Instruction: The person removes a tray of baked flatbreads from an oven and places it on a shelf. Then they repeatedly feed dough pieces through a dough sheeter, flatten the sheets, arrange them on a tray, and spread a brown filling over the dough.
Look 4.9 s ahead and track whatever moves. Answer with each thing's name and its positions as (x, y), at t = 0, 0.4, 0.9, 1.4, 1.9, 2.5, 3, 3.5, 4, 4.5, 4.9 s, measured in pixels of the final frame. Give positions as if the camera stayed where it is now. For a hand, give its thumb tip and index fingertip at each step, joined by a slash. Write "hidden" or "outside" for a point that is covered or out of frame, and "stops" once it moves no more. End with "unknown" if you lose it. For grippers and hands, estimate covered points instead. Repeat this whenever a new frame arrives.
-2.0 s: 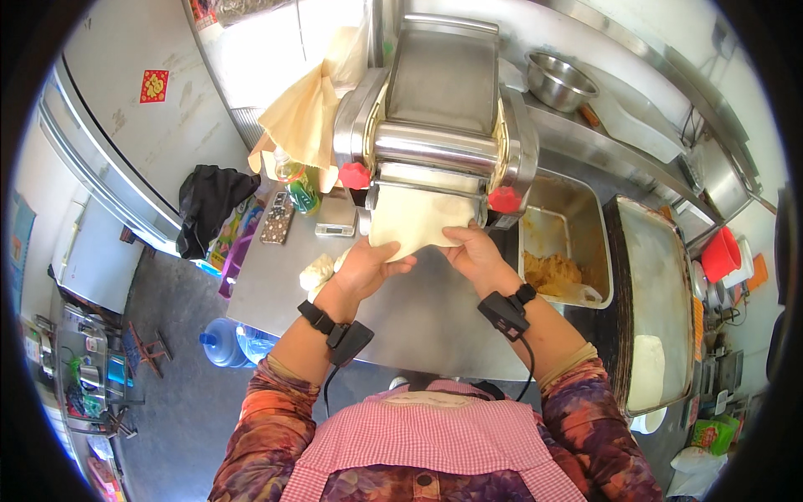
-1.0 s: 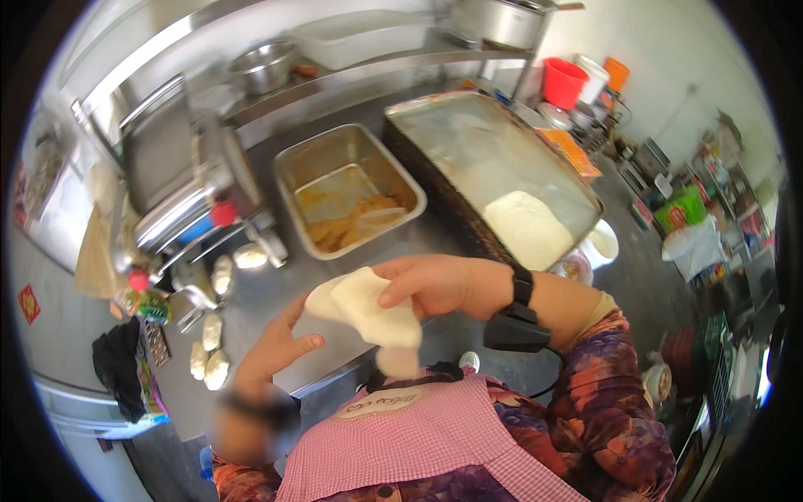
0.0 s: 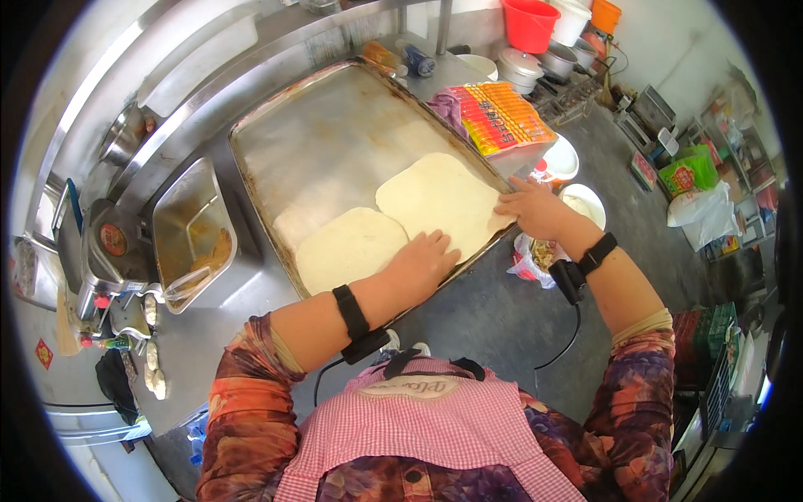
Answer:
pale dough piece: (159, 384) (159, 384) (159, 384) (159, 384) (159, 384) (159, 384) (159, 384) (159, 384) (162, 379) (171, 398) (140, 383)
left hand: (438, 266)/(453, 250) (386, 203)/(381, 198) (376, 192)/(374, 190) (380, 226)/(379, 203) (399, 276)/(392, 235) (383, 331)/(384, 302) (343, 356)/(348, 343) (262, 373)/(264, 365) (173, 380)/(162, 372) (177, 398)/(174, 390) (140, 381)/(142, 362)
right hand: (522, 218)/(503, 210) (454, 171)/(449, 156) (455, 158)/(457, 152) (433, 208)/(441, 177) (428, 262)/(415, 224) (444, 276)/(441, 238) (374, 327)/(356, 294) (333, 288)/(325, 268) (243, 304)/(234, 291) (193, 360)/(184, 354) (168, 391)/(141, 353)

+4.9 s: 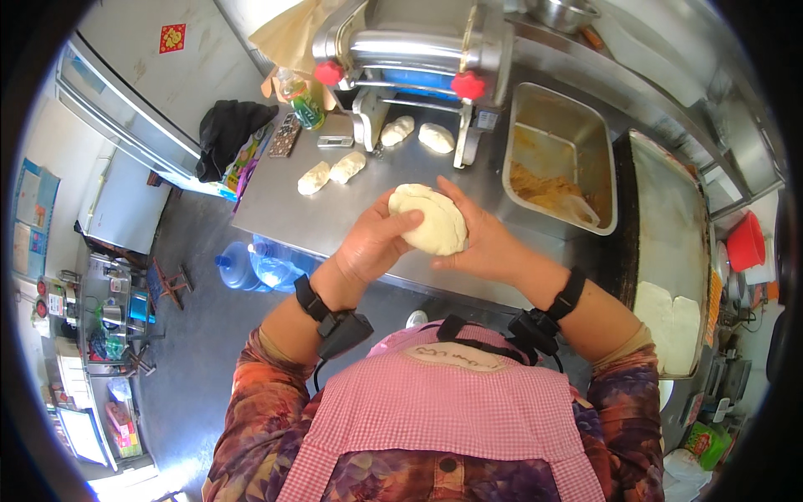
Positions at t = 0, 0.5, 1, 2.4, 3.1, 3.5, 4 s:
pale dough piece: (429, 220) (455, 222) (375, 106) (435, 30) (415, 97) (398, 121) (396, 139)
left hand: (412, 210)/(422, 190) (445, 224)/(454, 196) (361, 110)/(375, 90) (429, 46)/(441, 36) (405, 102)/(411, 100) (384, 135)/(391, 125) (370, 179)/(382, 169)
right hand: (435, 256)/(440, 184) (466, 221)/(456, 197) (414, 108)/(413, 98) (457, 143)/(440, 127) (434, 121)/(439, 114) (426, 130)/(428, 117) (427, 180)/(428, 157)

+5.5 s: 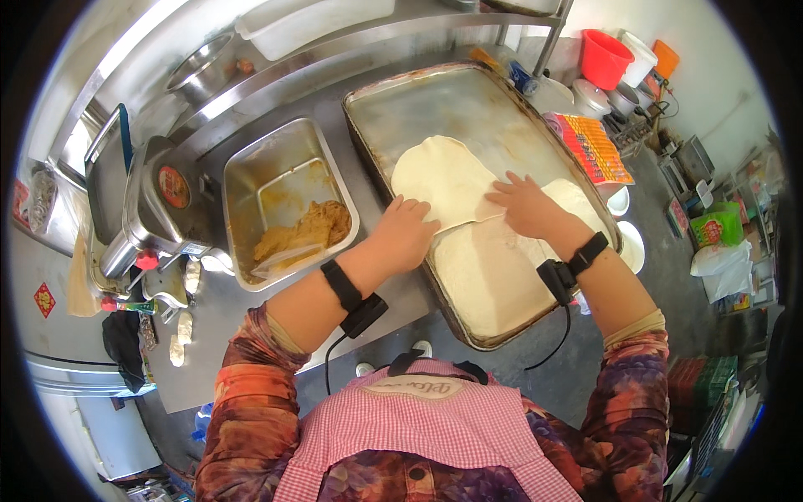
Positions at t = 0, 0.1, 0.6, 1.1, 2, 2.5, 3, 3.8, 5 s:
left hand: (428, 239)/(435, 227) (429, 247)/(433, 238) (405, 163)/(397, 166) (383, 162)/(378, 160) (436, 265)/(423, 258) (421, 282)/(435, 259) (327, 319)/(333, 309) (301, 330)/(305, 323) (220, 312)/(208, 296)
right hand: (505, 213)/(486, 195) (483, 219)/(467, 199) (459, 150)/(461, 144) (442, 158)/(450, 142) (466, 239)/(468, 202) (452, 166)/(458, 144) (409, 194)/(393, 173) (448, 175)/(460, 148) (443, 232)/(442, 203)

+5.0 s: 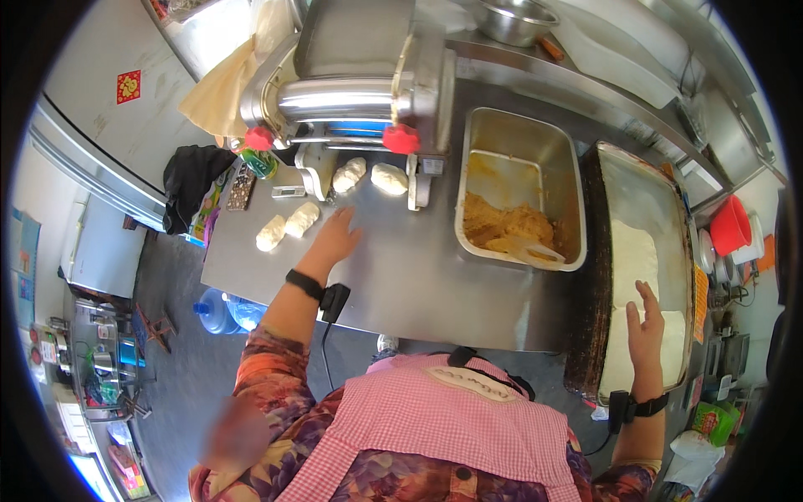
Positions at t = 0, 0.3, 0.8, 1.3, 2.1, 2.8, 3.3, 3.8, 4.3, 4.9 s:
pale dough piece: (349, 176) (356, 168) (344, 219) (323, 230) (305, 108) (336, 70) (329, 69) (355, 130) (333, 172) (334, 196)
left hand: (358, 229)/(353, 206) (356, 190)/(359, 169) (343, 239)/(351, 224) (330, 231)/(345, 206) (298, 115)/(306, 98) (323, 100)/(335, 80) (344, 100)/(360, 75) (348, 139)/(354, 128) (326, 199)/(342, 182) (332, 265)/(357, 250)
right hand: (632, 306)/(640, 286) (552, 313)/(557, 285) (479, 309)/(474, 283) (369, 233)/(366, 196) (357, 112)/(358, 98) (384, 87)/(371, 77) (371, 184)/(348, 174) (385, 201)/(384, 183) (373, 179)/(377, 163) (390, 236)/(386, 204)

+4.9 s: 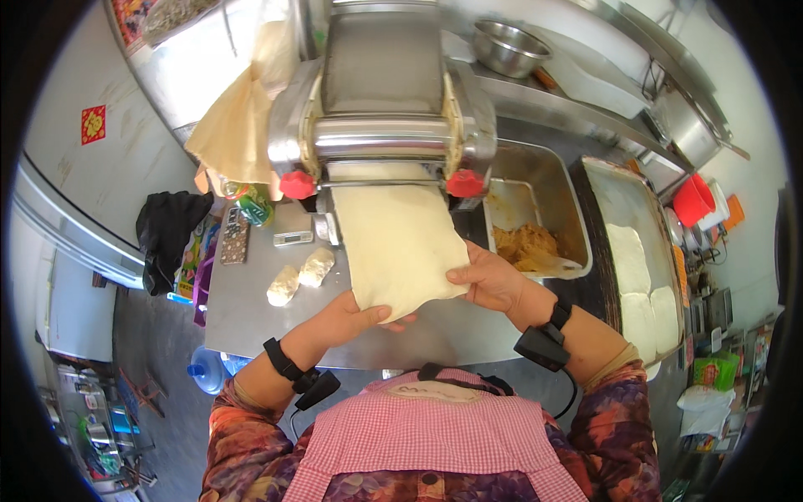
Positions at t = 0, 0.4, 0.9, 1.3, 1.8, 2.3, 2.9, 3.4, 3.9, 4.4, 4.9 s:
pale dough piece: (399, 245) (569, 328) (671, 264) (655, 252) stops
left hand: (392, 314)/(407, 293) (481, 355)/(482, 303) (655, 234)/(651, 232) (640, 271)/(642, 270) (636, 314)/(640, 310) (621, 329)/(627, 323) (599, 333)/(606, 326) (592, 335)/(600, 329) (567, 348)/(576, 341) (526, 364)/(535, 354) (507, 363)/(513, 353)
right hand: (448, 276)/(429, 244) (575, 325)/(535, 299) (689, 264)/(682, 252) (665, 283)/(661, 274) (636, 264)/(638, 243) (631, 251)/(631, 232) (638, 253)/(642, 242) (647, 281)/(653, 264) (621, 262)/(629, 238) (604, 243)/(607, 227) (602, 238)/(605, 222)

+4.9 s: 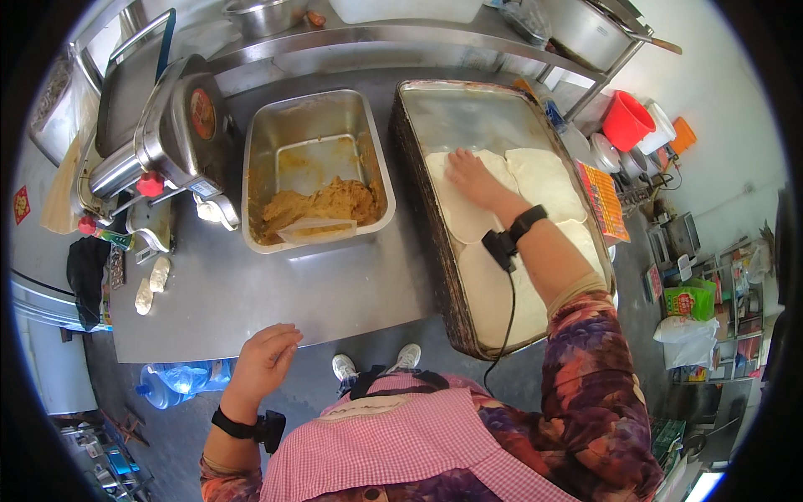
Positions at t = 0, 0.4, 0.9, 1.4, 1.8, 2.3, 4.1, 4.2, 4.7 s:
pale dough piece: (159, 274) (159, 274) (159, 274) (159, 274) (159, 274) (159, 274) (179, 342) (175, 336) (126, 277)
left hand: (293, 349)/(297, 338) (282, 351)/(286, 341) (268, 341)/(273, 332) (247, 339)/(252, 331) (278, 338)/(283, 330) (302, 345)/(308, 335) (189, 337)/(198, 327) (183, 329)/(192, 321) (143, 276)/(147, 251)
right hand: (451, 174)/(459, 154) (520, 173)/(523, 162) (526, 242)/(539, 218) (553, 226)/(572, 213) (562, 221)/(570, 208) (465, 260)/(454, 230) (219, 291)/(208, 278) (215, 289)/(205, 275) (152, 269)/(151, 246)

